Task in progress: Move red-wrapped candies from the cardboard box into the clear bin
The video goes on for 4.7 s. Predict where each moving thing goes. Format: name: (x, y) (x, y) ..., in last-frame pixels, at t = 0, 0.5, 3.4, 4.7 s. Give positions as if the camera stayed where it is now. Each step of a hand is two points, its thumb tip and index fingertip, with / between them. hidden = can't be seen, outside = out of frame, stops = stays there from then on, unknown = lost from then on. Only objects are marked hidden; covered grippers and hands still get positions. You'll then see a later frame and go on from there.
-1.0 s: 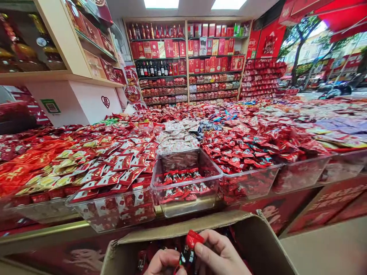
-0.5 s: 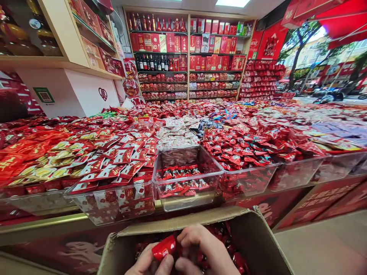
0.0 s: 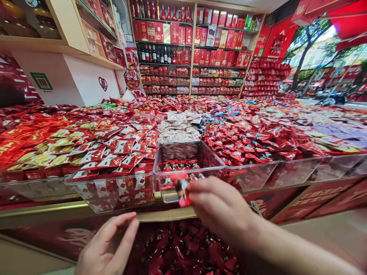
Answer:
left hand: (141, 227)/(136, 216) (133, 222)/(133, 217) (197, 228)/(194, 219) (193, 232)/(188, 217)
right hand: (194, 203)/(189, 203) (184, 158)/(182, 158) (200, 218)/(200, 227) (201, 218)/(197, 220)

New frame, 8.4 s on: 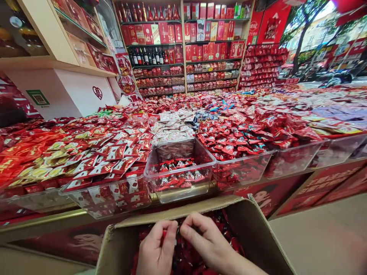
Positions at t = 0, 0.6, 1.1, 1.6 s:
red and black wrapped candy: (178, 228) (184, 229) (176, 253) (185, 161)
right hand: (182, 231)/(188, 241) (191, 218)/(197, 230) (189, 270)/(182, 261) (189, 164)/(187, 164)

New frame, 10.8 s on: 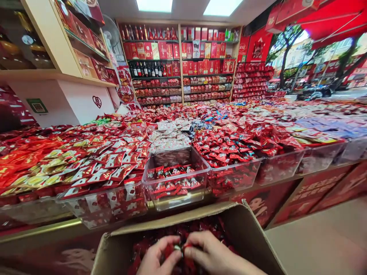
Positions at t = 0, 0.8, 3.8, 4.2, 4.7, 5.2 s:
red and black wrapped candy: (179, 248) (180, 240) hidden hidden hidden hidden
left hand: (181, 246)/(182, 236) (173, 236)/(181, 232) unknown
right hand: (184, 251)/(186, 260) (193, 243)/(184, 241) (171, 189)/(176, 189) (173, 187)/(175, 184) outside outside

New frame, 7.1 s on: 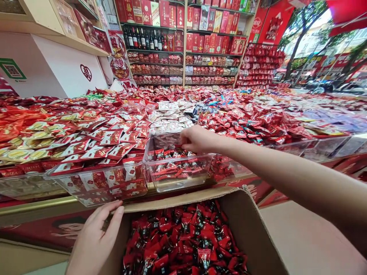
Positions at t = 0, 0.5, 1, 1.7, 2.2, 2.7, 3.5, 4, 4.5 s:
red and black wrapped candy: hidden hidden hidden hidden hidden hidden (194, 223) (189, 215) (191, 190)
left hand: (121, 210)/(120, 202) (122, 213)/(122, 206) (123, 213)/(123, 206) (122, 212)/(123, 206) (122, 212)/(123, 205) (161, 237)/(158, 215) (189, 228)/(188, 217) (188, 232)/(181, 222) unknown
right hand: (188, 144)/(186, 146) (182, 157)/(181, 157) (184, 172)/(184, 168) (183, 158)/(183, 159) (194, 270)/(187, 258) (185, 242)/(185, 245) (201, 210)/(192, 204) (195, 222)/(195, 208) (202, 200)/(193, 194)

